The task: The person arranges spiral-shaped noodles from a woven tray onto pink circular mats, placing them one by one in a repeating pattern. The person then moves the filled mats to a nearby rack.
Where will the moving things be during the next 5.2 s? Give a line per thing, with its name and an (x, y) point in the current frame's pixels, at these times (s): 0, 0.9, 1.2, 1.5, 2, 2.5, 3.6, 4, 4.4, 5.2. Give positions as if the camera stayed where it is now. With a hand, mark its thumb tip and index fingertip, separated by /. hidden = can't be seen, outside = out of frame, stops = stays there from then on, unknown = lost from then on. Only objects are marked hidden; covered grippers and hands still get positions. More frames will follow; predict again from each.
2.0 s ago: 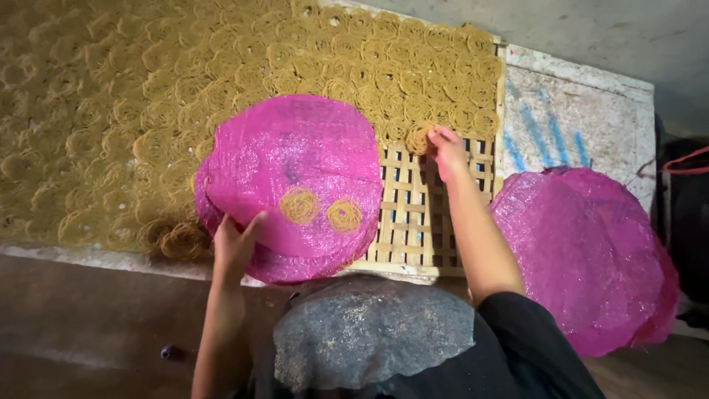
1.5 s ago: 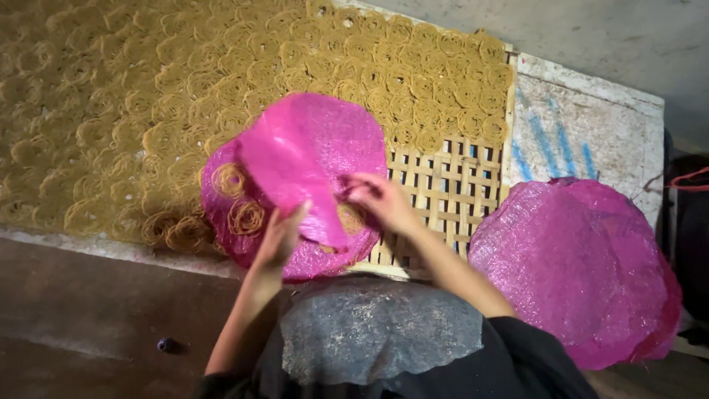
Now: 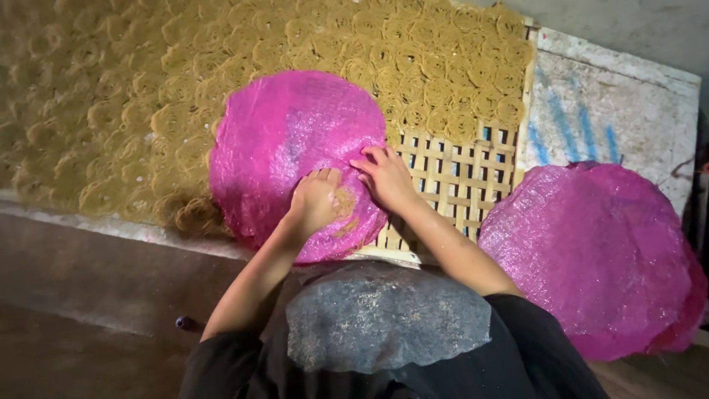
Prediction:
pink round mat: (297, 161) (331, 160) (324, 158) (327, 152) (396, 158) (597, 246) (583, 258) stops
spiral noodle nest: (340, 202) (452, 164) (479, 131) (473, 123) hidden hidden hidden hidden hidden hidden
spiral noodle nest: hidden hidden hidden hidden hidden (345, 166) (492, 125) (489, 139) stops
spiral noodle nest: hidden hidden hidden hidden hidden (333, 132) (341, 132) (356, 148) (395, 139) (392, 141)
spiral noodle nest: hidden hidden hidden hidden (305, 117) (305, 117) (305, 117) (305, 117) (293, 120) (427, 154)
left hand: (335, 198)/(334, 182) (406, 198)/(394, 166) (365, 192)/(358, 174) (375, 195)/(367, 178) (463, 207)/(464, 194) (336, 170)/(326, 159) (341, 134)/(334, 121) (361, 152)/(363, 141) (291, 126)/(275, 112) (297, 141)/(287, 123)
right hand: (360, 175)/(352, 162) (470, 164)/(467, 154) (492, 130)/(492, 125) (488, 128)/(491, 122) (463, 161)/(461, 146) (666, 269)/(703, 269) (498, 130)/(506, 114) (417, 158)/(411, 154) (404, 138)/(403, 129) (426, 151)/(428, 138)

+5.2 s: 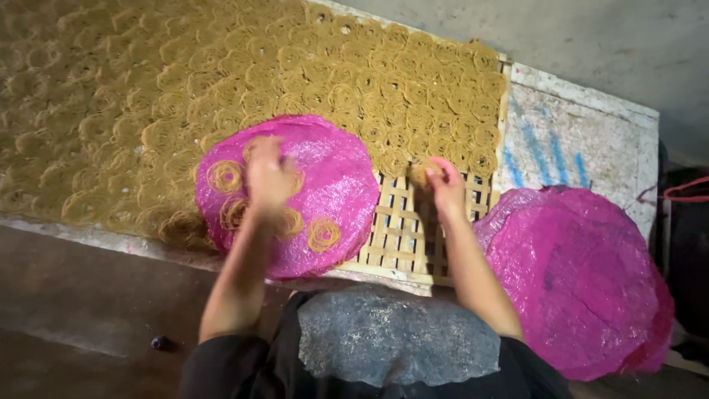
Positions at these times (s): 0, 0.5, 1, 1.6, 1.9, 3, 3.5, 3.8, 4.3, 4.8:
spiral noodle nest: (288, 180) (287, 179) (367, 189) (445, 171) (442, 173) (442, 173) (442, 173) hidden hidden hidden
spiral noodle nest: (323, 234) (323, 234) (323, 232) (323, 230) (374, 231) (476, 179) hidden hidden hidden hidden
spiral noodle nest: (286, 222) (286, 222) (286, 222) (286, 222) (286, 222) (354, 201) (491, 184) (468, 202) stops
spiral noodle nest: (258, 150) (258, 150) (258, 150) (258, 150) (258, 150) (258, 150) (258, 150) (254, 144) (272, 142) (409, 185)
left hand: (302, 159)/(292, 142) (280, 180)/(263, 167) (368, 213)/(355, 184) (325, 223)/(321, 218) (383, 233)/(379, 236) (352, 218)/(347, 227) (303, 180)/(302, 169) (259, 161)/(243, 147) (276, 145)/(275, 150) (212, 161)/(192, 149)
right hand: (424, 171)/(425, 159) (421, 169)/(431, 149) (383, 189)/(380, 177) (443, 181)/(459, 164) (385, 228)/(373, 230) (410, 211)/(400, 206) (491, 187)/(490, 181) (481, 189)/(493, 178) (350, 196)/(347, 185) (409, 187)/(412, 177)

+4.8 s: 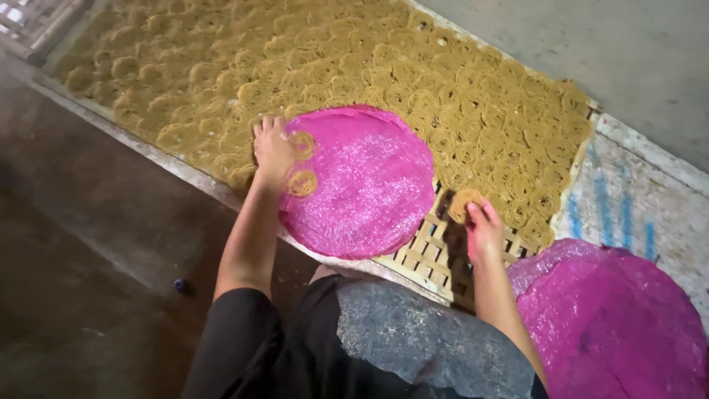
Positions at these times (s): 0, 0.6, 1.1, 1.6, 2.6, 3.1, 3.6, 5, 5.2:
pink round mat: (353, 181) (339, 172) (324, 176) (327, 168) (332, 160) (332, 160) (332, 160) (324, 162) (326, 164)
spiral noodle nest: (465, 205) (477, 209) (444, 199) hidden hidden hidden hidden hidden hidden
spiral noodle nest: (301, 182) (301, 182) (301, 182) (301, 182) (280, 166) (328, 198) (441, 209) stops
spiral noodle nest: (299, 145) (299, 145) (299, 145) (299, 145) (299, 145) (299, 145) (282, 139) (238, 138) (198, 141)
left hand: (296, 133)/(282, 118) (257, 115)/(265, 113) (330, 171)/(328, 150) (402, 247)/(409, 232) (278, 160)/(268, 154) (335, 205)/(333, 202) (319, 165)/(306, 145) (247, 138)/(250, 140) (254, 141)/(258, 144)
right hand: (471, 206)/(476, 197) (484, 209)/(486, 200) (446, 203)/(453, 185) (432, 191)/(418, 174) (430, 210)/(422, 202) (386, 224)/(370, 223) (450, 215)/(452, 204) (369, 215)/(354, 198) (365, 206)/(353, 194)

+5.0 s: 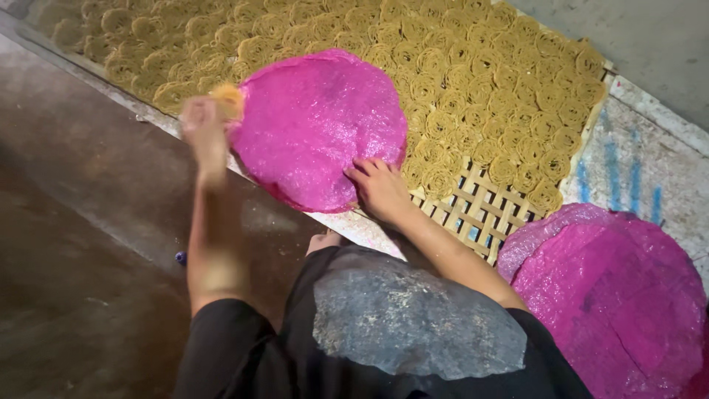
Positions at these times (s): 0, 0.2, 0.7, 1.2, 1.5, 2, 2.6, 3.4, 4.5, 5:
pink round mat: (318, 130) (320, 132) (315, 120) (316, 119) (392, 120) (617, 283) (602, 286) stops
spiral noodle nest: (226, 102) (183, 104) (439, 185) (446, 187) hidden hidden hidden hidden hidden hidden
spiral noodle nest: hidden hidden hidden hidden hidden (361, 146) (412, 195) (418, 195) hidden hidden
spiral noodle nest: hidden hidden hidden hidden hidden (345, 184) (345, 184) (392, 204) (406, 215) (406, 215)
spiral noodle nest: hidden hidden hidden hidden hidden (364, 105) (364, 105) (364, 105) (439, 170) (457, 185)
left hand: (235, 102)/(238, 104) (242, 105)/(247, 108) (378, 173)/(378, 163) (360, 168)/(360, 160) (407, 196)/(420, 182) (354, 148)/(347, 135) (404, 198)/(402, 179) (384, 213)/(384, 199) (418, 174)/(415, 159) (326, 153)/(330, 144)
right hand: (364, 186)/(349, 169) (360, 177)/(349, 164) (442, 182)/(443, 171) (430, 196)/(438, 179) (435, 187)/(437, 184) (641, 332)/(664, 337) (422, 192)/(414, 186) (407, 210)/(395, 203) (447, 178)/(439, 172) (449, 191)/(464, 177)

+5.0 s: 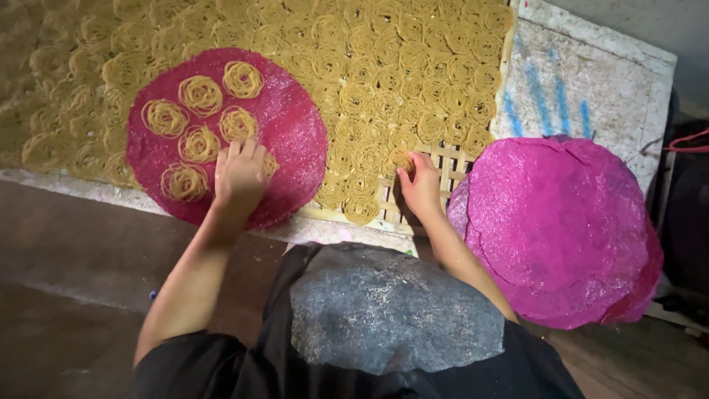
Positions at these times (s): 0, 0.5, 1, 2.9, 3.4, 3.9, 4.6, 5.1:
pink round mat: (558, 225) (558, 225) (558, 225) (558, 225) (558, 225) (570, 211) (628, 224) (600, 223)
dark red-pink round mat: (227, 137) (227, 137) (227, 137) (227, 137) (251, 136) (256, 137) (346, 164) (324, 156)
stack of pink mats: (556, 232) (556, 232) (556, 232) (556, 232) (556, 232) (570, 219) (627, 224) (602, 222)
spiral noodle nest: (263, 165) (285, 173) (386, 196) hidden hidden hidden hidden hidden
spiral noodle nest: (238, 125) (238, 125) (238, 125) (372, 169) (451, 156) hidden hidden hidden
spiral noodle nest: (241, 79) (241, 79) (241, 79) (241, 79) (241, 79) (241, 79) (241, 79) (352, 114)
left hand: (262, 165)/(263, 154) (291, 173)/(291, 172) (248, 194)/(243, 175) (368, 175)/(366, 146) (342, 140)/(329, 111) (305, 115)/(304, 106) (415, 186)/(414, 176) (348, 113)/(343, 103)
right hand: (399, 170)/(409, 153) (365, 201)/(356, 193) (397, 183)/(395, 172) (409, 184)/(395, 178) (446, 158)/(456, 141) (598, 239)/(639, 252) (513, 183)/(526, 171) (397, 158)/(397, 144)

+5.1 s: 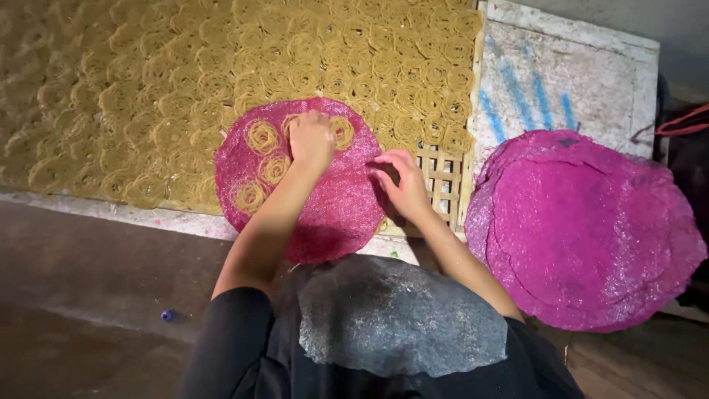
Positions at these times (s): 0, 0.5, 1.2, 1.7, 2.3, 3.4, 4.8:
dark red-pink round mat: (301, 180) (301, 180) (301, 180) (301, 180) (301, 180) (307, 142) (299, 146)
spiral noodle nest: (338, 133) (432, 152) (432, 155) hidden hidden hidden hidden
spiral noodle nest: (296, 127) (300, 122) (392, 161) (451, 159) (451, 164) (457, 161) (457, 161)
spiral noodle nest: (261, 136) (261, 136) (261, 136) (258, 143) (290, 120) (408, 182) hidden
spiral noodle nest: (274, 170) (274, 170) (274, 170) (274, 170) (274, 170) (274, 170) (401, 174)
left hand: (331, 133)/(325, 124) (325, 135)/(319, 107) (390, 172)/(383, 142) (260, 142)/(241, 135) (300, 110)/(289, 103) (253, 101)/(238, 76) (366, 214)/(356, 178)
right hand: (379, 174)/(378, 161) (430, 151)/(432, 141) (410, 160)/(402, 153) (456, 167)/(470, 145) (473, 162)/(477, 144) (420, 183)/(419, 164) (398, 178)/(396, 166)

